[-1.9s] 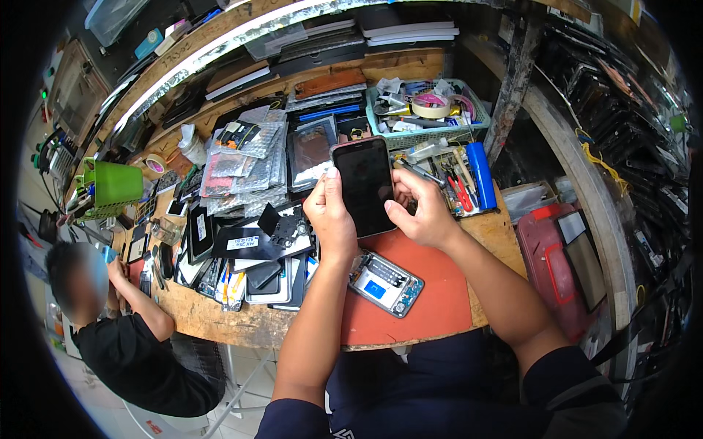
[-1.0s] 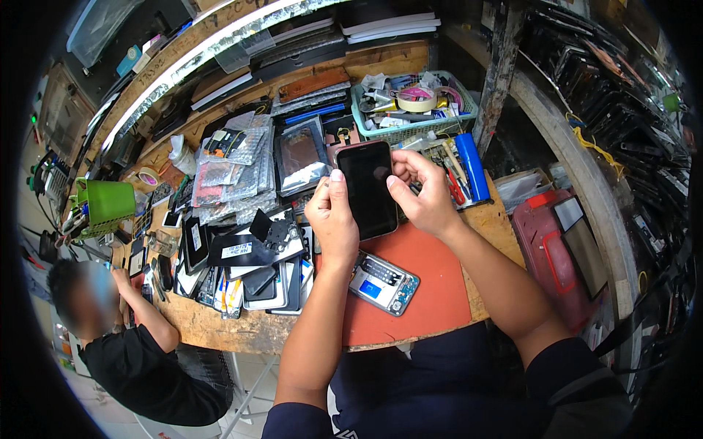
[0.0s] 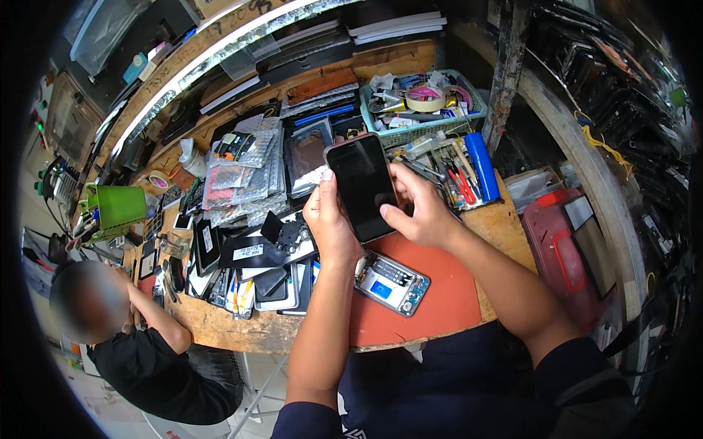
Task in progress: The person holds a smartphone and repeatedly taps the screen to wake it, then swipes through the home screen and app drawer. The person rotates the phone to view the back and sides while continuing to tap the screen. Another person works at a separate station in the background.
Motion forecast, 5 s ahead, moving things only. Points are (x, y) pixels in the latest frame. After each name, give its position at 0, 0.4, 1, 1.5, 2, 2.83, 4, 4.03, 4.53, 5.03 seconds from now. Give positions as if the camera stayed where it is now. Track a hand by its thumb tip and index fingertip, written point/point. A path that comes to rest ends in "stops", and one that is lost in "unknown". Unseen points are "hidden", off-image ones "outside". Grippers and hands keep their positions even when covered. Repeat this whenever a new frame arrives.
left hand: (325, 177)/(344, 170) (331, 175)/(350, 175) (320, 176)/(338, 167) (320, 174)/(341, 170) (331, 176)/(349, 173) (318, 175)/(337, 172) (326, 179)/(344, 187) (327, 178)/(345, 186) (322, 176)/(340, 170) (325, 178)/(343, 171)
right hand: (385, 208)/(379, 173) (371, 217)/(377, 170) (382, 220)/(378, 166) (389, 214)/(377, 170) (369, 216)/(380, 172) (385, 226)/(378, 167) (371, 226)/(379, 170) (373, 227)/(380, 170) (383, 218)/(379, 170) (389, 211)/(380, 186)

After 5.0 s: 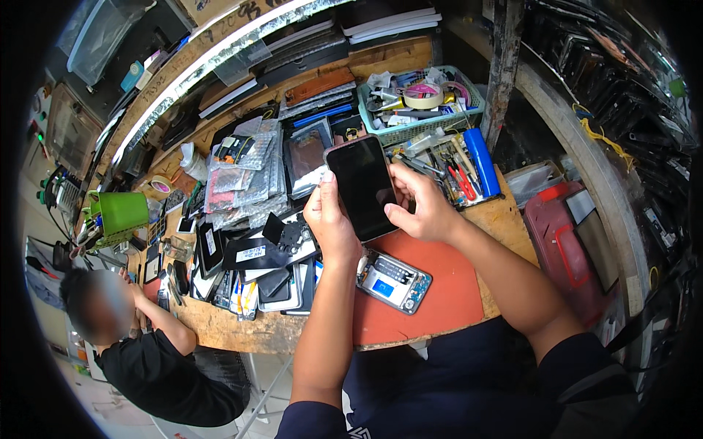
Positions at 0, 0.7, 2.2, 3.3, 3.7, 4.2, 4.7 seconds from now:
right hand: (389, 209)/(380, 185) (390, 206)/(382, 187) (385, 205)/(386, 189) (380, 208)/(388, 192) (381, 207)/(389, 191) (382, 207)/(393, 194) (383, 204)/(396, 193)

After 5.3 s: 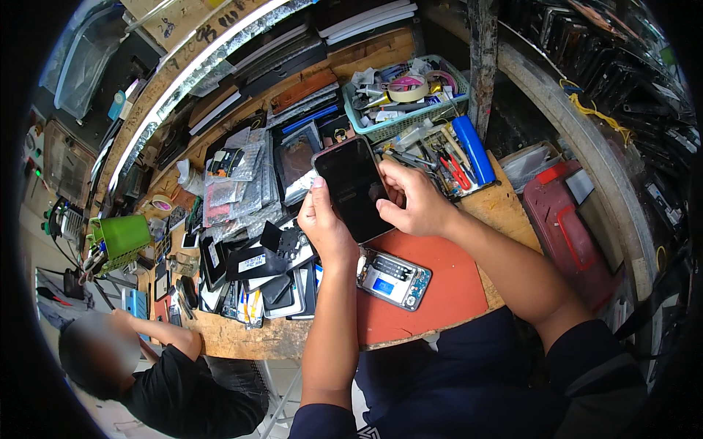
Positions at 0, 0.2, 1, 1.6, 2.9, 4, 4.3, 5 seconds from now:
black smartphone in a pink case: (355, 190) (362, 192) (379, 196) (359, 191) (341, 190) (357, 191) (354, 189) (374, 195)
left hand: (315, 180)/(336, 177) (324, 178)/(344, 181) (342, 179)/(363, 190) (319, 179)/(342, 177) (298, 180)/(322, 175) (322, 179)/(341, 182) (316, 178)/(338, 181) (342, 177)/(353, 204)
right hand: (380, 204)/(387, 190) (383, 191)/(381, 172) (396, 164)/(391, 149) (374, 204)/(378, 186) (371, 195)/(378, 197) (381, 196)/(378, 184) (382, 199)/(375, 181) (389, 167)/(393, 164)

